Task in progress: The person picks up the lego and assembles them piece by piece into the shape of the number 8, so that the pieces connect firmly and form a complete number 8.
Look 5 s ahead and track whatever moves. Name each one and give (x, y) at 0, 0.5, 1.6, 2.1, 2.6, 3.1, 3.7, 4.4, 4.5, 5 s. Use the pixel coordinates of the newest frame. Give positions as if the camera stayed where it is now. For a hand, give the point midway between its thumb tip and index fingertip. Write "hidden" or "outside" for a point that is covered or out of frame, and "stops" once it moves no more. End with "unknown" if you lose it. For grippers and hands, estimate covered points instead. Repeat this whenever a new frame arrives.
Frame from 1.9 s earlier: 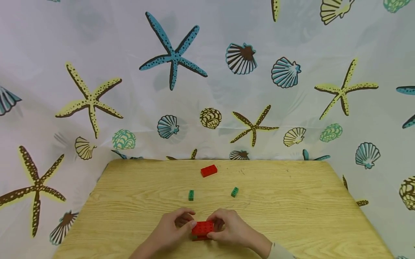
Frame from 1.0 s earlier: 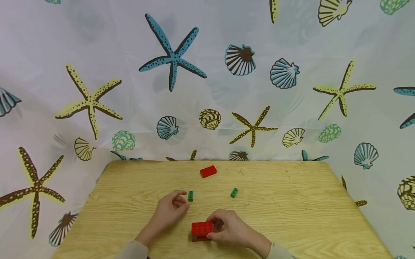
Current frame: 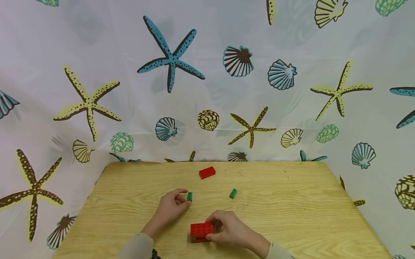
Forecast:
small green lego brick: (189, 196) (190, 196) (191, 197) (191, 198) (191, 204) (192, 212) (193, 218) (193, 220) stops
left hand: (181, 189) (182, 189) (183, 190) (183, 192) (184, 198) (185, 204) (186, 209) stops

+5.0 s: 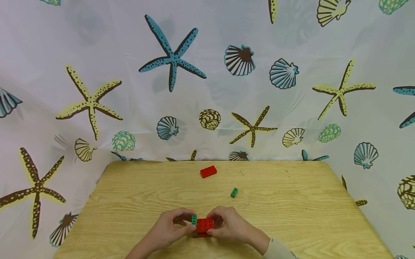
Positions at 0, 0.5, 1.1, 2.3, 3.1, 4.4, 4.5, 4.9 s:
right hand: (196, 216) (196, 216) (196, 216) (196, 217) (204, 206) (221, 185) stops

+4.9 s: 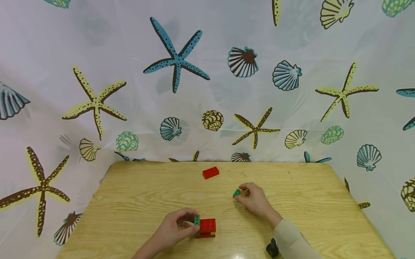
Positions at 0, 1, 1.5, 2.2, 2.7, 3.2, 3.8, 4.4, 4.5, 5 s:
small green lego brick: (237, 193) (237, 193) (237, 193) (233, 197) (229, 203) (224, 207) (219, 212) (214, 218) stops
right hand: (223, 186) (223, 186) (223, 186) (220, 190) (216, 196) (211, 199) (206, 204) (203, 210) stops

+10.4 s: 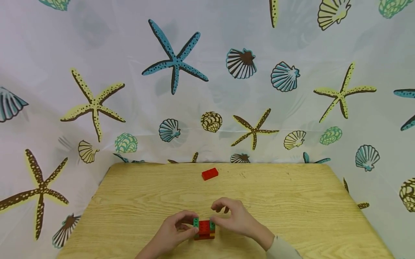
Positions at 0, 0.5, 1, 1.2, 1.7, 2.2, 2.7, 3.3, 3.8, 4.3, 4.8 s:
right hand: (200, 205) (203, 193) (204, 185) (204, 182) (205, 175) (205, 170) (203, 169) (202, 168) (201, 169) (201, 171) (203, 172)

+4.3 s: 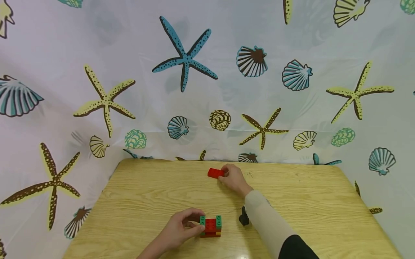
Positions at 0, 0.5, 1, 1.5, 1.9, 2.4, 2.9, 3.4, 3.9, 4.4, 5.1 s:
wide red lego brick: (216, 173) (218, 174) (218, 176) (218, 182) (217, 190) (216, 198) (213, 206) (212, 213) (211, 217) stops
right hand: (208, 169) (210, 171) (211, 172) (211, 177) (210, 184) (210, 191) (208, 198) (207, 205) (206, 208) stops

